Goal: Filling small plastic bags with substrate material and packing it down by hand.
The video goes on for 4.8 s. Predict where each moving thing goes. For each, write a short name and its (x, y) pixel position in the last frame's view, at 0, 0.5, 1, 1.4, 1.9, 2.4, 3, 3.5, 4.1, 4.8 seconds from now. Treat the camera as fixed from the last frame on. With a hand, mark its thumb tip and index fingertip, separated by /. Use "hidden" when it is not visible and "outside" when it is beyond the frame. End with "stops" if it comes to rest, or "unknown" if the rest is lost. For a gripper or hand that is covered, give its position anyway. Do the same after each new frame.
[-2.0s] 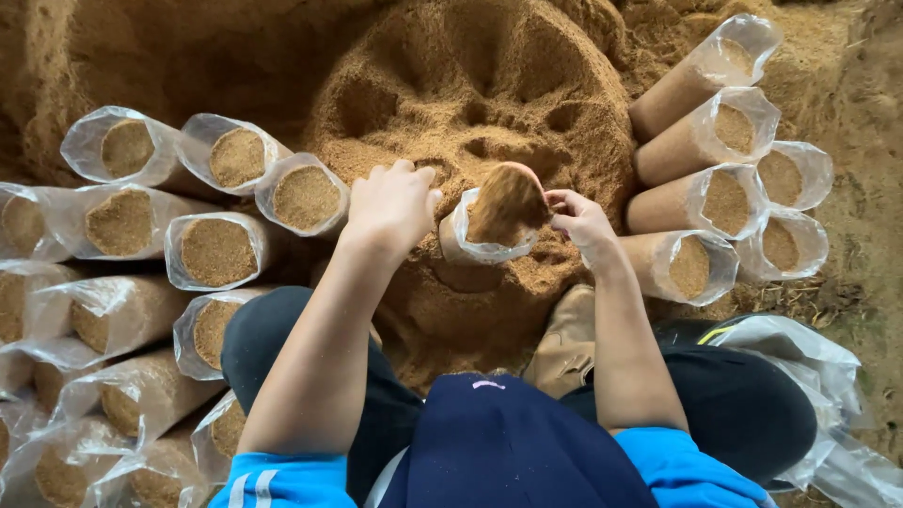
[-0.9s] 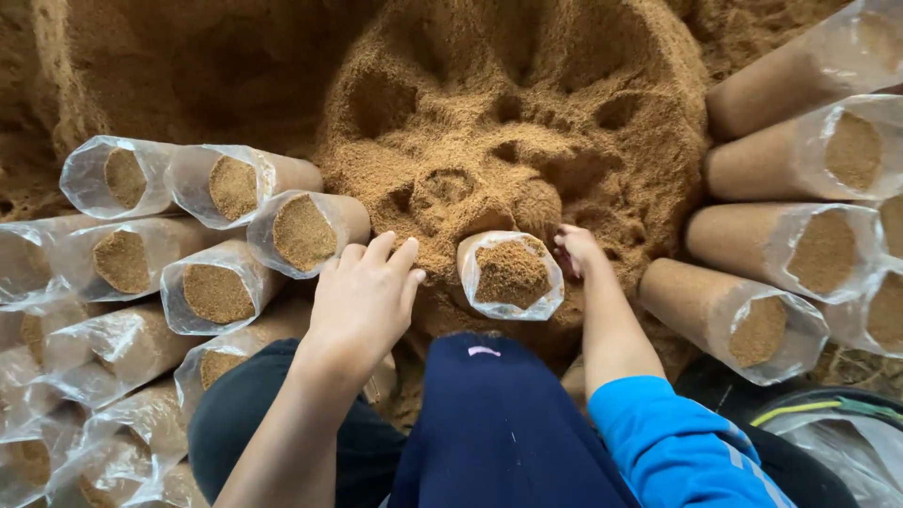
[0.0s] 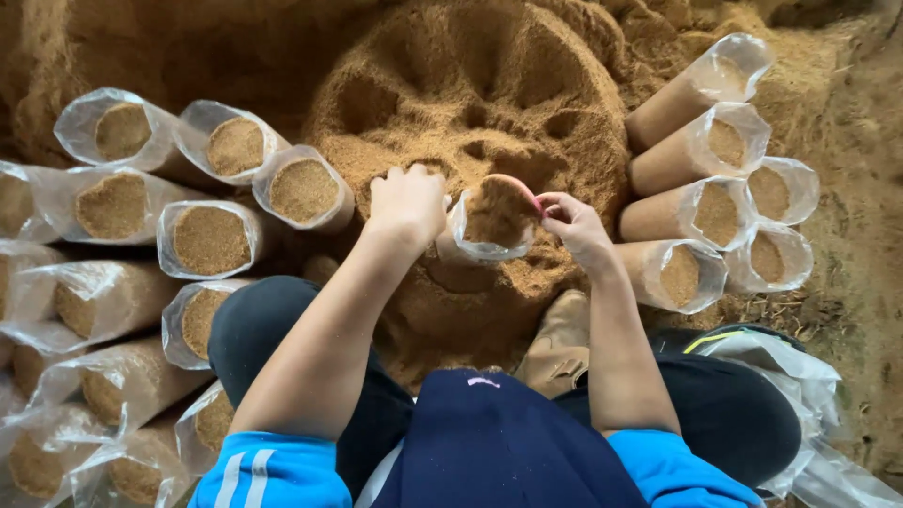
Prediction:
pink plastic scoop: (514, 198) (534, 175) (518, 170) (501, 213) (537, 162) (515, 196) (527, 194) (535, 173) (541, 157) (553, 153)
left hand: (445, 201)/(433, 196) (428, 215)/(418, 206) (423, 226)/(414, 199) (429, 230)/(417, 211) (450, 209)/(440, 204) (470, 203)/(464, 197) (458, 202)/(460, 200) (458, 204)/(462, 206) (464, 190)/(458, 194) (458, 211)/(462, 203)
right hand: (539, 227)/(534, 197) (551, 201)/(550, 184) (535, 198)/(528, 185) (516, 231)/(512, 219) (564, 207)/(558, 181) (545, 241)/(536, 208) (562, 223)/(552, 198) (532, 211)/(531, 208) (524, 198)/(531, 208) (527, 201)/(545, 201)

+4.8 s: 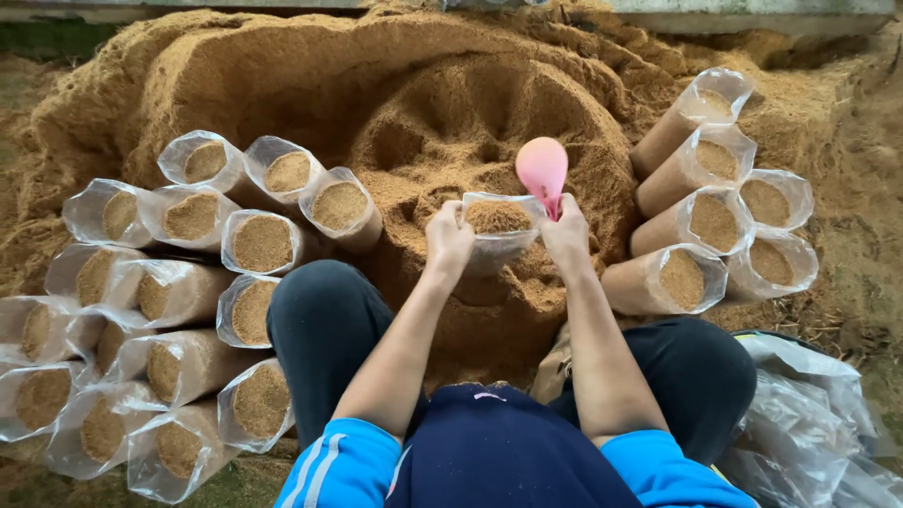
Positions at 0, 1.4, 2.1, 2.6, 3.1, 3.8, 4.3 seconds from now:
pink plastic scoop: (543, 171) (528, 170) (553, 181) (490, 235) (539, 191) (513, 269) (540, 222)
clear plastic bag of sawdust substrate: (498, 229) (490, 234) (487, 234) (486, 242) (497, 239) (494, 222) (489, 241)
left hand: (465, 217)/(469, 213) (453, 231)/(458, 215) (457, 247)/(466, 207) (472, 237)/(471, 206) (472, 236)/(471, 213) (460, 230)/(459, 214) (462, 240)/(461, 224)
right hand: (524, 211)/(541, 212) (523, 217)/(528, 216) (562, 218)/(570, 203) (508, 247)/(514, 252) (570, 218)/(564, 206) (527, 293)/(528, 285) (559, 242)/(556, 235)

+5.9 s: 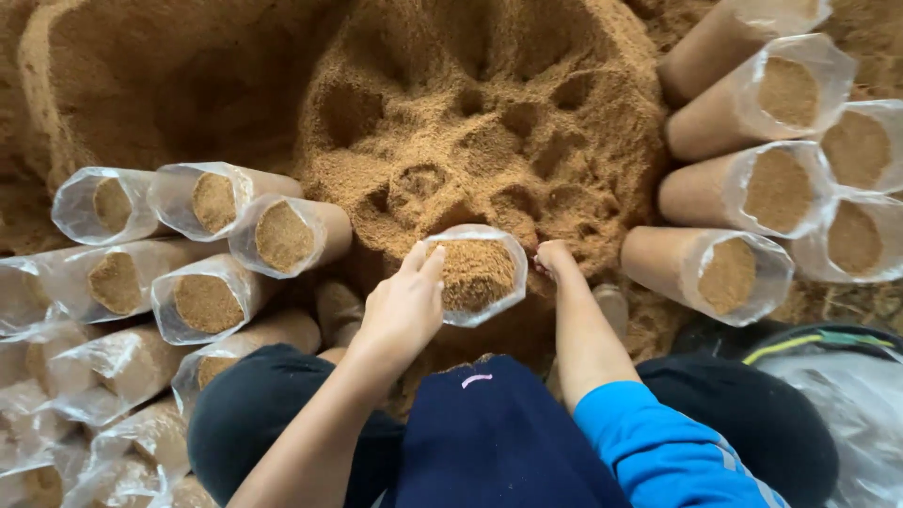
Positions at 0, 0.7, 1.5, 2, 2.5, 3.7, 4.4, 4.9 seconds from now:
pink plastic scoop: (525, 234) (536, 189) (502, 232) (534, 293) hidden hidden hidden hidden
clear plastic bag of sawdust substrate: (476, 274) (479, 271) (495, 251) (490, 262) (495, 253) stops
left hand: (436, 287)/(441, 253) (430, 284)/(443, 242) (456, 248)/(459, 227) (455, 273)/(453, 225) (441, 249)/(463, 248) (444, 257)/(460, 231) (454, 282)/(457, 226) (453, 295)/(448, 234)
right hand: (537, 258)/(535, 256) (571, 221)/(570, 207) (545, 269)/(539, 250) (532, 257)/(537, 232) (491, 224)/(478, 224) (498, 244)/(493, 238) (459, 249)/(462, 246) (488, 263)/(490, 260)

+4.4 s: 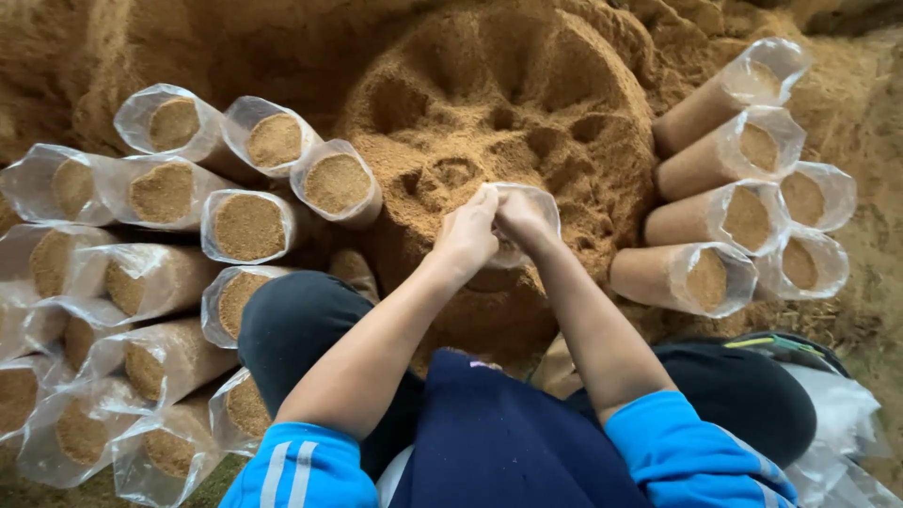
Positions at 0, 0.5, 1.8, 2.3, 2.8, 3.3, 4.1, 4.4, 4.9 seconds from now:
pink plastic scoop: hidden hidden hidden hidden hidden (530, 248) (513, 220) (531, 213) (577, 178)
left hand: (487, 240)/(495, 198) (492, 243)/(493, 196) (487, 239)/(494, 200) (484, 244)/(496, 202) (491, 206)/(509, 201) (464, 243)/(488, 201) (478, 231)/(497, 203) (479, 235)/(496, 208) (490, 239)/(505, 209)
right hand: (484, 227)/(485, 227) (499, 252)/(500, 251) (489, 241)/(492, 239) (502, 203)/(493, 208) (511, 214)/(502, 205) (549, 254)/(550, 252) (531, 240)/(534, 230) (548, 237)/(551, 227) (604, 217)/(603, 200)

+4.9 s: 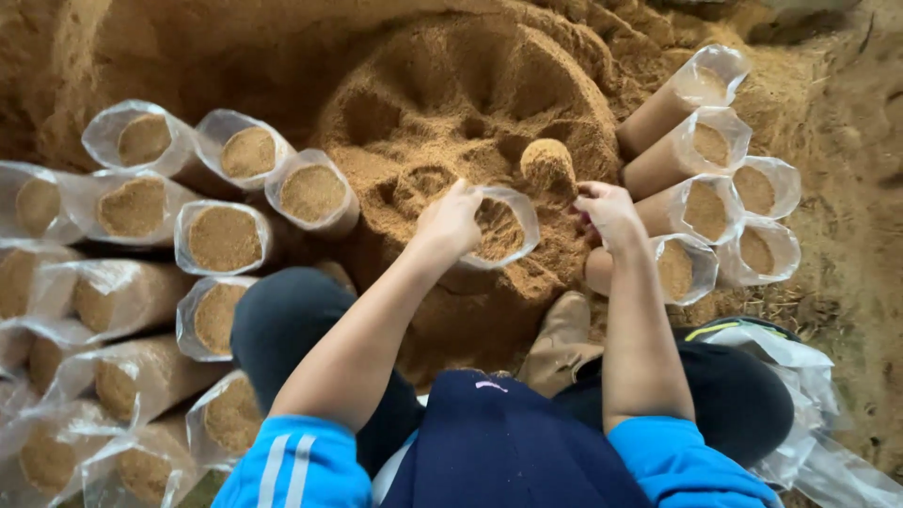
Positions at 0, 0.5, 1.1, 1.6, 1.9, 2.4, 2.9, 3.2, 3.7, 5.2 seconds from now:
pink plastic scoop: (550, 168) (507, 205) (551, 264) (493, 254) (495, 234) (541, 169) (520, 198) (558, 158) (520, 220) (519, 203)
left hand: (470, 231)/(483, 202) (468, 215)/(465, 201) (468, 231)/(467, 207) (456, 231)/(459, 206) (444, 237)/(460, 203) (464, 235)/(473, 198) (472, 212)/(481, 197) (467, 226)/(483, 206) (438, 237)/(474, 201) (478, 210)/(483, 193)
right hand: (578, 204)/(577, 189) (547, 231)/(534, 219) (562, 265)/(568, 270) (494, 265)/(499, 256) (503, 255)/(504, 245) (559, 209)/(559, 190) (547, 232)/(545, 208) (561, 208)/(570, 188) (525, 241)/(527, 233) (548, 236)/(547, 215)

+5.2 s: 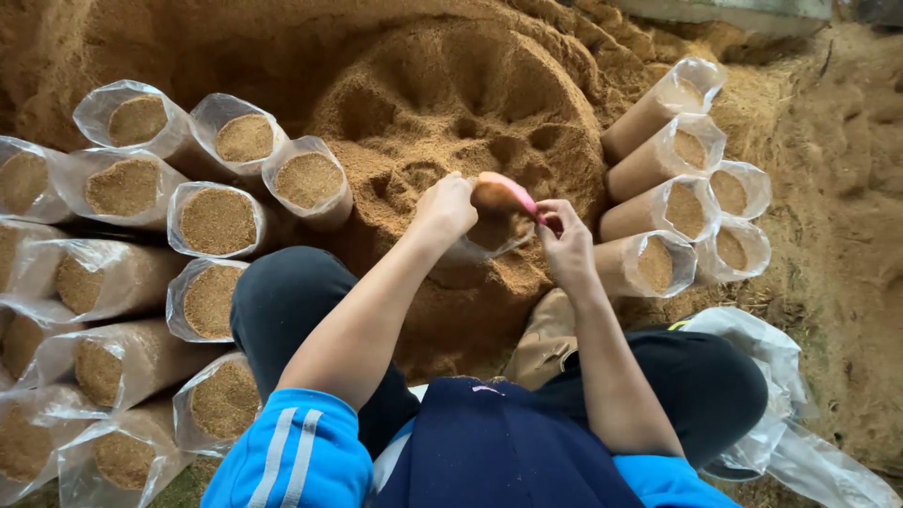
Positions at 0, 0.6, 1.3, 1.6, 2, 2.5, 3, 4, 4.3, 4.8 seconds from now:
pink plastic scoop: (506, 195) (546, 188) (574, 169) (529, 211) (497, 213) (502, 234) (490, 222) (512, 235) (514, 217) (517, 212)
clear plastic bag of sawdust substrate: (490, 226) (493, 224) (497, 214) (497, 226) (494, 223) (493, 221) (491, 221) (492, 219) (492, 209) (504, 213)
left hand: (466, 206)/(472, 191) (460, 236)/(466, 192) (518, 254)/(514, 252) (487, 230)/(485, 218) (466, 214)/(452, 195) (458, 216)/(449, 195) (458, 217)/(449, 197) (513, 261)/(501, 259) (514, 252)/(506, 252) (478, 208)/(462, 189)
right hand: (534, 227)/(534, 207) (563, 218)/(563, 201) (599, 203)/(599, 179) (565, 228)/(548, 206) (523, 228)/(512, 211) (531, 245)/(520, 228) (512, 237)/(505, 225) (541, 236)/(536, 225) (541, 230)/(540, 222) (531, 246)/(540, 225)

